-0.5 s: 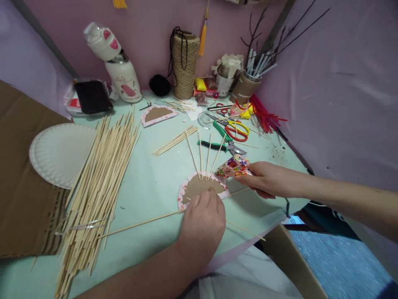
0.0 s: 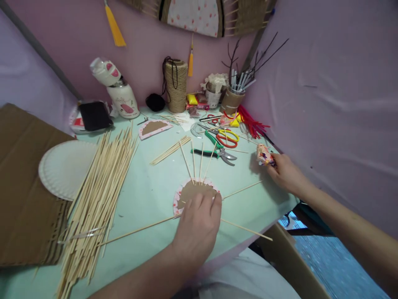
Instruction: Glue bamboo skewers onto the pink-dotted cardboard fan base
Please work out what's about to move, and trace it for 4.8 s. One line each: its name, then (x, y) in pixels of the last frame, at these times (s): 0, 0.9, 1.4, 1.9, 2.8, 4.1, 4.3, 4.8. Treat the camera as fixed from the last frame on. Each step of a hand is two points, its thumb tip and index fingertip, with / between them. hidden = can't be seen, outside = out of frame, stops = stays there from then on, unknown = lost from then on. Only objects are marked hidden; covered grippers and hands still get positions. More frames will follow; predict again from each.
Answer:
bamboo skewer: (226, 221) (225, 168) (218, 161) (216, 162) (216, 158) (217, 162) stops
left hand: (208, 209)/(217, 195) (220, 202)/(223, 201) (223, 210)/(226, 208) (222, 210)/(224, 207) (220, 209)/(225, 208) (197, 200)/(193, 191) stops
right hand: (264, 164)/(264, 160) (224, 151)/(228, 154) (212, 153)/(220, 155) (212, 155)/(219, 156) (208, 157)/(215, 160) (211, 160)/(214, 163) (210, 160)/(213, 164) (208, 160)/(212, 165)

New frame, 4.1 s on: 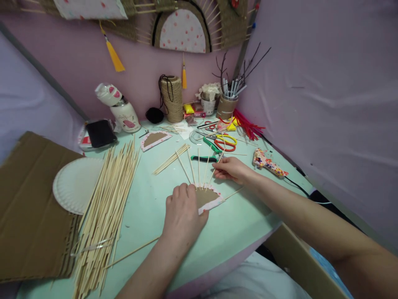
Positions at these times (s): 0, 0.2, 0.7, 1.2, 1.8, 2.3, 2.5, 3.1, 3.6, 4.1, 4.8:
left hand: (200, 206)/(195, 197) (200, 205)/(195, 196) (200, 204)/(195, 196) (201, 204)/(195, 196) (201, 205)/(195, 197) (201, 205)/(195, 197) (201, 204)/(195, 197) (202, 205)/(194, 196) (207, 212)/(205, 196) stops
right hand: (211, 165)/(214, 168) (210, 166)/(213, 170) (208, 166)/(212, 170) (208, 168)/(211, 171) (208, 168)/(211, 172) (208, 167)/(211, 172) (207, 168)/(211, 172) (207, 169)/(211, 173) (206, 172)/(210, 174) stops

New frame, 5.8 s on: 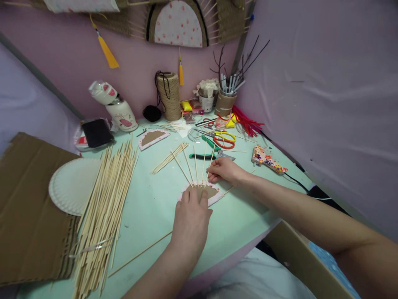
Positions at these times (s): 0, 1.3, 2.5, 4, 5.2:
right hand: (204, 170)/(210, 172) (205, 170)/(209, 172) (205, 170)/(210, 172) (217, 176)/(219, 177) (207, 175)/(205, 175)

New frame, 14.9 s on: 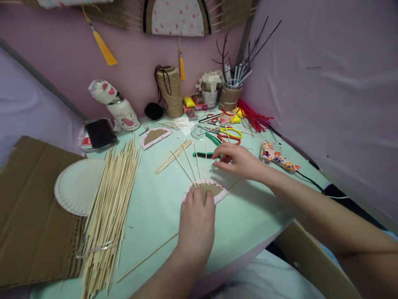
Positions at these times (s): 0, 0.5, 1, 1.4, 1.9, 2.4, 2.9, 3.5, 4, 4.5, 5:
bamboo skewer: hidden hidden hidden hidden (175, 154) (168, 153) (250, 177) (316, 204) (319, 203) (318, 199) (319, 204)
left hand: (206, 203)/(208, 200) (212, 202)/(215, 198) (220, 203)/(226, 202) (179, 182)/(180, 180) (157, 165)/(156, 166) (146, 171)/(147, 172) (229, 199)/(237, 201) (260, 214)/(262, 216) (263, 221)/(268, 225) (266, 218)/(269, 222) (267, 222)/(269, 226)
right hand: (216, 164)/(214, 162) (241, 124)/(233, 134) (260, 128)/(249, 137) (260, 128)/(250, 138) (257, 129)/(249, 139) (255, 131)/(248, 141) (258, 128)/(251, 140) (255, 128)/(248, 139) (241, 156)/(235, 159) (227, 170)/(217, 166) (217, 177)/(208, 171)

